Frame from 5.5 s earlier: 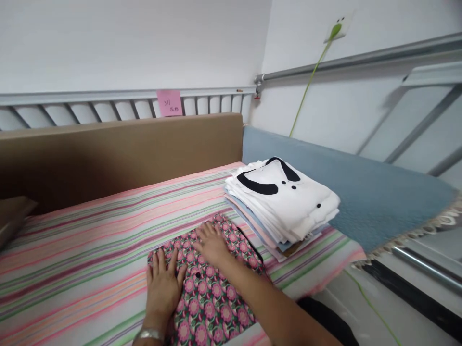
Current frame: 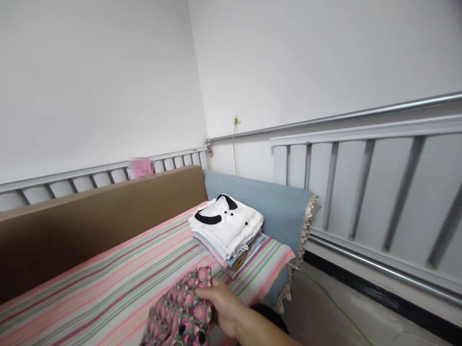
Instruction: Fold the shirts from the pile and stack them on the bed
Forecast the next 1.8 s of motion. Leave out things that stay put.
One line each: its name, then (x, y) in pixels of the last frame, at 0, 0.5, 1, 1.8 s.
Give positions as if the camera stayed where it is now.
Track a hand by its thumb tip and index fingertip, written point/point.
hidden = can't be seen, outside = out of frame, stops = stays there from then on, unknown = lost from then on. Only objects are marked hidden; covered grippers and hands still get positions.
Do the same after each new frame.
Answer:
pink floral shirt with black collar: (180, 312) (193, 229) (229, 215) (230, 217)
right hand: (195, 295)/(192, 286) (223, 186)/(218, 184) (248, 204)/(248, 204) (254, 208)/(254, 209)

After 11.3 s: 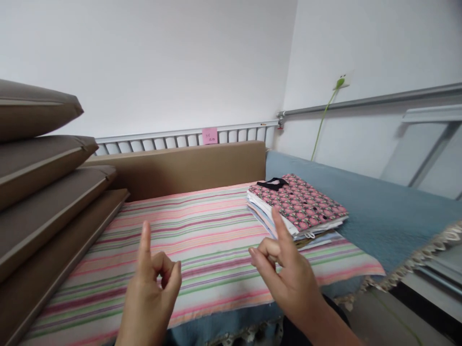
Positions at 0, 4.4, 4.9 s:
right hand: (257, 248)/(274, 208) (304, 326)/(294, 318) (305, 326)/(294, 319)

